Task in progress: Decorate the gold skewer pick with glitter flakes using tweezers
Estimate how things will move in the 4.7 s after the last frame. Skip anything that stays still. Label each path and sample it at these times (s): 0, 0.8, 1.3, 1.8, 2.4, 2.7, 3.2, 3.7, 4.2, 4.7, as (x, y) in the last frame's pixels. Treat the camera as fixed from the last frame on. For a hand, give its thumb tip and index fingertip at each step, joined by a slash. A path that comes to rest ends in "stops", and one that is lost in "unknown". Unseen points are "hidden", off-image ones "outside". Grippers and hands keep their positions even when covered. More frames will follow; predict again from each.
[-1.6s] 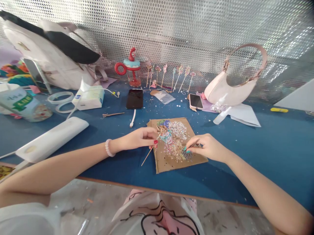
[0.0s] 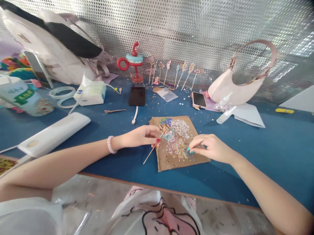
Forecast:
metal tweezers: (198, 148) (197, 148) (195, 148) (195, 148) (196, 152) (193, 156) (190, 157) (193, 151) (196, 151) (191, 153)
left hand: (162, 141)/(163, 137) (162, 141)/(164, 136) (162, 142)/(164, 137) (161, 142)/(163, 136) (161, 142)/(163, 138) (160, 142)/(162, 138) (160, 144)/(162, 141) (161, 145)/(161, 144) (161, 144)/(162, 142) (161, 145)/(161, 145)
right hand: (191, 150)/(191, 151) (191, 150)/(190, 152) (189, 151)/(188, 152) (189, 150)/(189, 152) (188, 153)/(187, 155) (186, 158)/(186, 160) (183, 159)/(182, 161) (186, 154)/(185, 155) (190, 153)/(189, 154) (183, 156)/(183, 158)

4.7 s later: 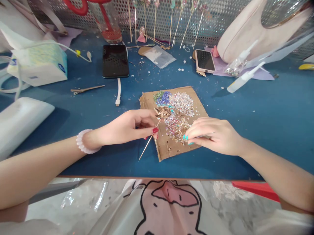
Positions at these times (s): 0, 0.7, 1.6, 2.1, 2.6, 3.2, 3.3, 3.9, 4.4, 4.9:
gold skewer pick with ornate head: (153, 133) (153, 133) (159, 160) (161, 163) (161, 163) (161, 164) (161, 164) (161, 164) (161, 163) (157, 154)
metal tweezers: (199, 137) (198, 136) (213, 154) (207, 163) (206, 164) (206, 164) (206, 164) (208, 164) (207, 164) (195, 165)
left hand: (158, 131)/(158, 130) (158, 131)/(158, 130) (167, 156)/(165, 155) (168, 160)/(167, 160) (168, 161)/(165, 160) (168, 161)/(164, 160) (168, 161)/(165, 160) (168, 161)/(164, 160) (169, 161)/(166, 160) (167, 147)/(164, 151)
right hand: (189, 141)/(188, 144) (189, 140)/(187, 142) (193, 153)/(195, 153) (184, 159)/(187, 158) (184, 162)/(187, 159) (185, 160)/(187, 159) (185, 161)/(188, 160) (185, 160)/(187, 160) (187, 160)/(188, 161) (184, 162)/(185, 165)

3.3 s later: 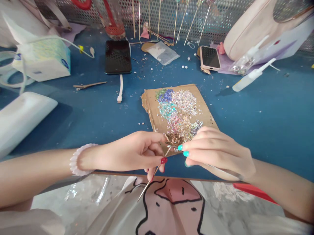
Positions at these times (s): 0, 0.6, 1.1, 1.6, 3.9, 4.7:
gold skewer pick with ornate head: (161, 163) (161, 163) (162, 161) (157, 152) (157, 143) (157, 140)
metal tweezers: (208, 164) (210, 165) (209, 165) (196, 165) (186, 159) (216, 133)
left hand: (169, 160)/(166, 159) (168, 160)/(165, 159) (169, 160)/(167, 158) (168, 146)/(165, 149) (164, 135)/(165, 136) (165, 136)/(162, 138)
right hand: (186, 161)/(189, 160) (186, 159)/(188, 160) (188, 160)/(189, 161) (185, 161)/(186, 164) (198, 210)/(192, 196) (205, 136)/(205, 137)

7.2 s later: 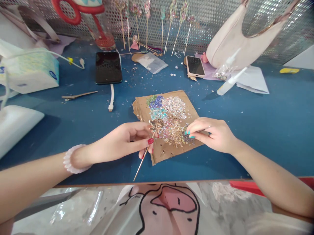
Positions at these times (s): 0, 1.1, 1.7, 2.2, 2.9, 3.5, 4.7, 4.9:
right hand: (191, 134)/(190, 136) (189, 136)/(189, 138) (190, 136)/(189, 139) (192, 132)/(190, 132) (191, 131)/(190, 131) (192, 132)/(191, 133) (190, 131)/(188, 132) (192, 129)/(190, 130)

